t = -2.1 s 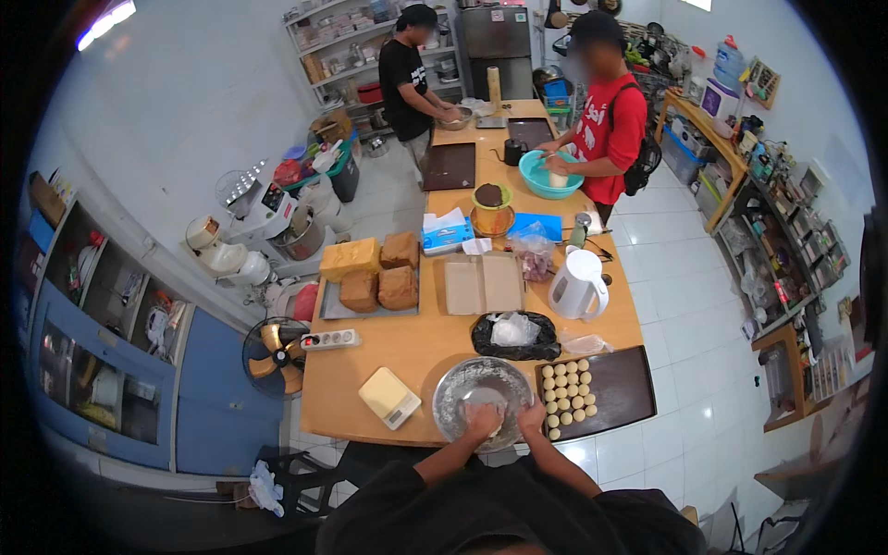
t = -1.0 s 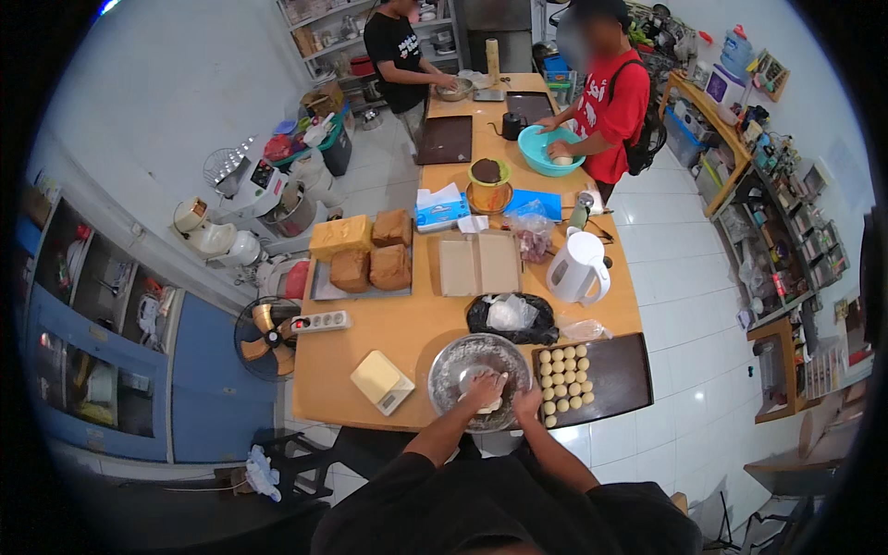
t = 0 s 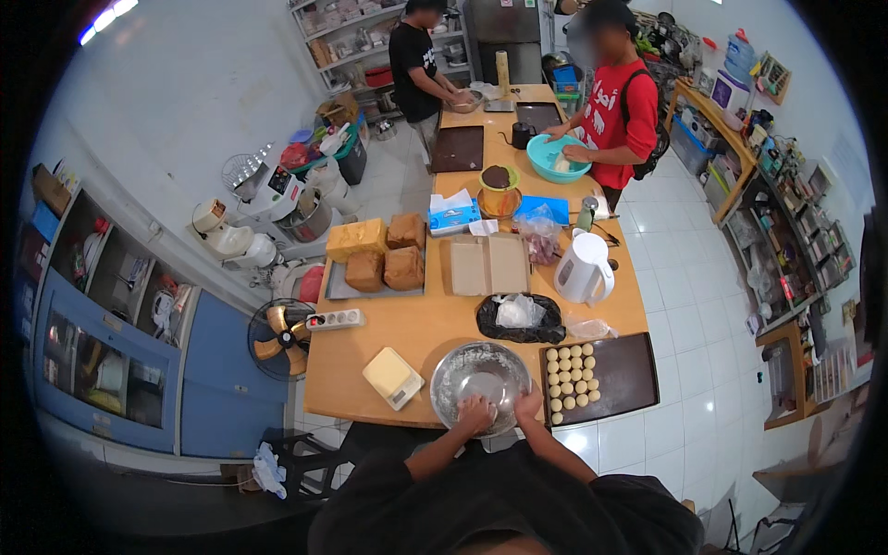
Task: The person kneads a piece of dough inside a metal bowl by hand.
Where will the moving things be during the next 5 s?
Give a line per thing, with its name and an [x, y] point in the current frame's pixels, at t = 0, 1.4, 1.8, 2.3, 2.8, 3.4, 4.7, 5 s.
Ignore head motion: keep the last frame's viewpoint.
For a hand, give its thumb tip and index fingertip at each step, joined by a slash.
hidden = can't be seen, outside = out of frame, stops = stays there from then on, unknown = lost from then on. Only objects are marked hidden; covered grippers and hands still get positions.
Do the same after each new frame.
pale lump of dough: [481, 413] [481, 410] [483, 421] [482, 411] [494, 393] [491, 398] [484, 395] [495, 404]
left hand: [494, 406]/[487, 401] [488, 398]/[484, 392] [497, 412]/[493, 412] [497, 404]/[490, 392] [502, 376]/[494, 374] [497, 384]/[494, 380] [499, 390]/[494, 386] [512, 394]/[505, 394]
right hand: [522, 389]/[523, 379] [525, 389]/[526, 378] [528, 393]/[529, 381] [531, 382]/[537, 373] [524, 366]/[531, 357] [528, 368]/[535, 371] [523, 377]/[528, 374] [526, 377]/[530, 376]

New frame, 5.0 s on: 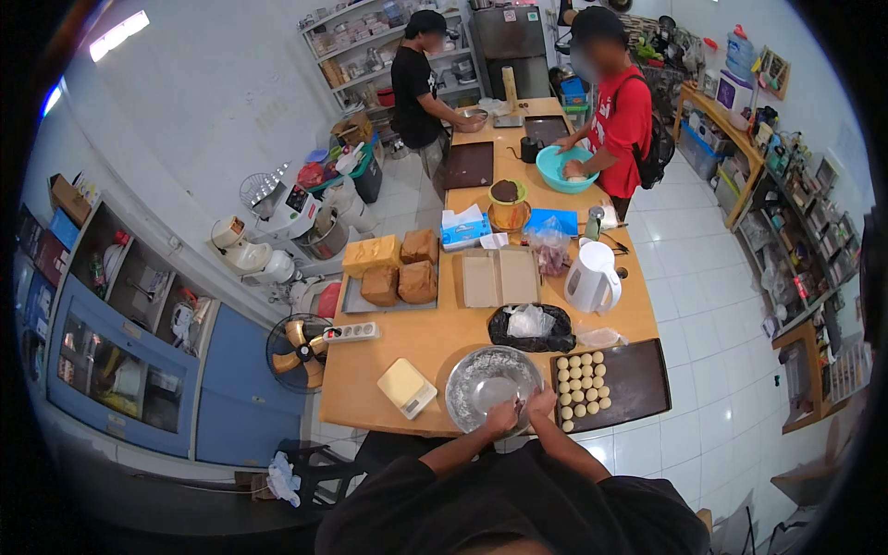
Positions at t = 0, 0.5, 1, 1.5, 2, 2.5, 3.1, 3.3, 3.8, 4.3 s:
left hand: [523, 403]/[517, 404] [506, 403]/[501, 393] [512, 399]/[496, 390] [512, 389]/[506, 379] [518, 384]/[513, 386] [516, 411]/[505, 410] [511, 399]/[503, 416] [510, 404]/[503, 415] [509, 390]/[504, 399] [517, 401]/[510, 402]

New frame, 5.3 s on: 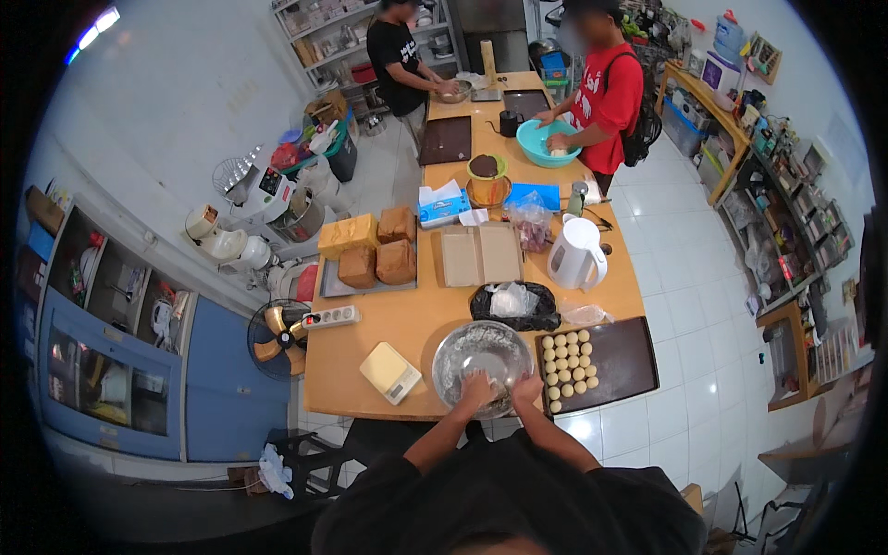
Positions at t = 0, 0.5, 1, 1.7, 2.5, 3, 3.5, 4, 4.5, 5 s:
left hand: [495, 385]/[484, 374] [502, 391]/[488, 377] [491, 384]/[475, 363] [492, 378]/[485, 388] [488, 366]/[486, 382] [493, 371]/[491, 384] [492, 374]/[490, 380] [500, 375]/[493, 381] [491, 368]/[482, 364] [498, 389]/[489, 379]

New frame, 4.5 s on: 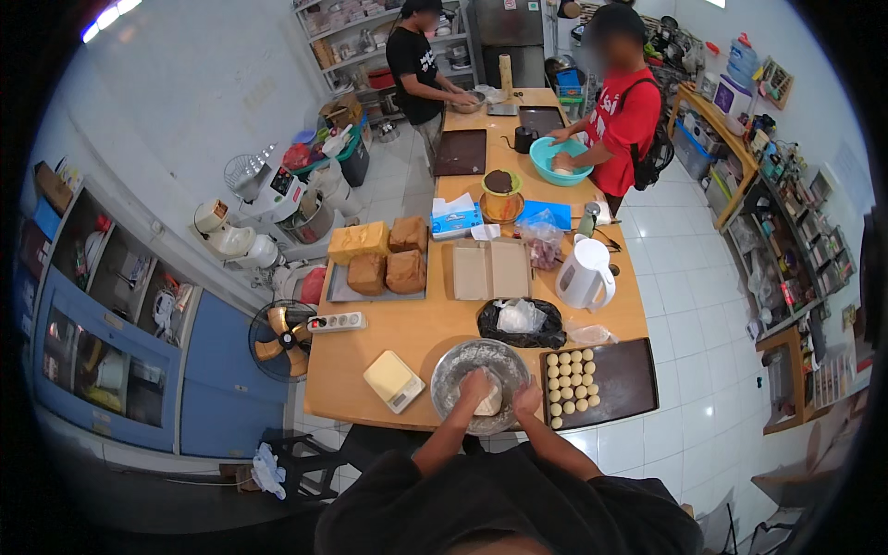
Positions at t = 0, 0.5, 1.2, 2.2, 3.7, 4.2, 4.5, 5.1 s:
pale lump of dough: [486, 398] [484, 408] [486, 417] [492, 405] [490, 403] [496, 410] [492, 414] [493, 406]
left hand: [492, 382]/[483, 376] [499, 403]/[490, 392] [492, 395]/[493, 424] [494, 385]/[489, 390] [492, 404]/[480, 387] [507, 405]/[499, 388] [507, 398]/[502, 414] [496, 385]/[505, 407]

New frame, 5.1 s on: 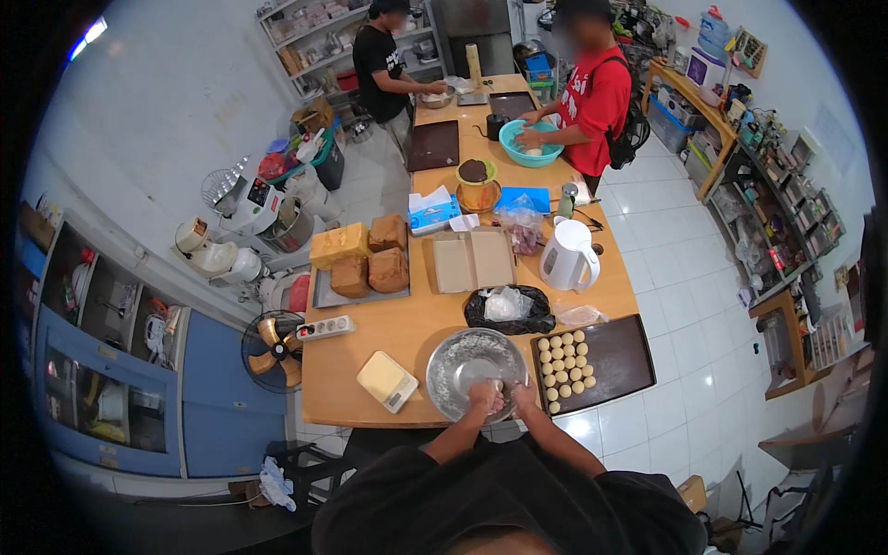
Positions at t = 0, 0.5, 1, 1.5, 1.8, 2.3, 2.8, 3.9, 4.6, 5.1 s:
pale lump of dough: [490, 397] [490, 390] [488, 386] [493, 377] [498, 393] [461, 359] [482, 388] [491, 379] [480, 376] [477, 381]
left hand: [491, 376]/[502, 397] [486, 374]/[485, 382] [477, 359]/[477, 372] [495, 367]/[492, 368] [506, 390]/[507, 383] [484, 374]/[478, 367] [486, 375]/[487, 392] [486, 354]/[482, 368] [497, 375]/[488, 370] [495, 373]/[490, 356]
right hand: [514, 381]/[515, 371] [519, 383]/[520, 372] [520, 383]/[524, 373] [525, 378]/[532, 365] [525, 375]/[532, 362] [522, 373]/[530, 361] [519, 375]/[524, 365] [524, 385]/[532, 371] [524, 378]/[537, 363] [521, 374]/[532, 360]

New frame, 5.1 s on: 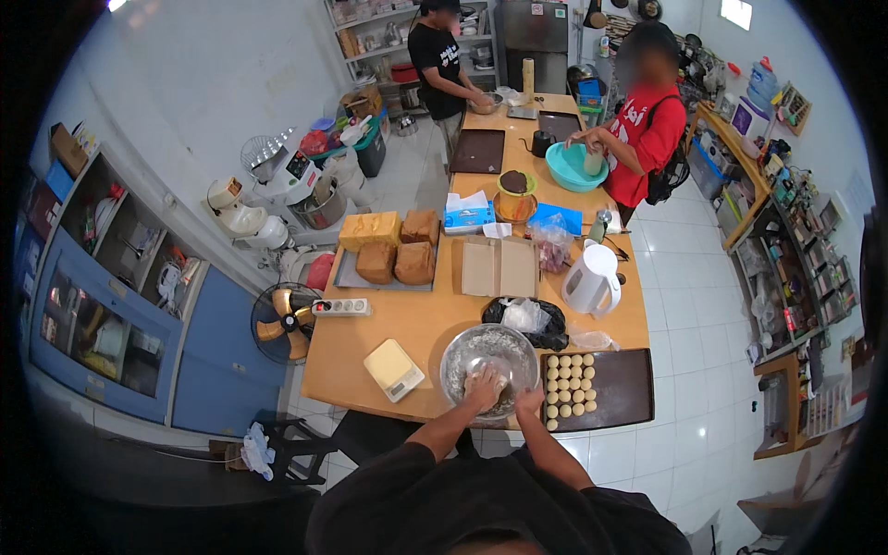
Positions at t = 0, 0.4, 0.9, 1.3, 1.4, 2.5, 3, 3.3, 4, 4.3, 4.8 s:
pale lump of dough: [481, 388] [480, 397] [482, 406] [492, 402] [493, 402] [490, 391] [492, 398] [487, 406] [483, 394] [492, 399] [492, 404]
large floury metal bowl: [490, 372] [488, 377] [484, 379] [488, 382] [487, 382] [485, 380] [482, 387] stops
left hand: [500, 384]/[498, 367] [501, 397]/[491, 384] [501, 392]/[490, 408] [493, 382]/[486, 391] [492, 383]/[486, 394] [468, 357]/[475, 367] [484, 394]/[472, 384] [486, 405]/[471, 399] [475, 395]/[465, 379] [505, 400]/[495, 388] [504, 387]/[494, 392]

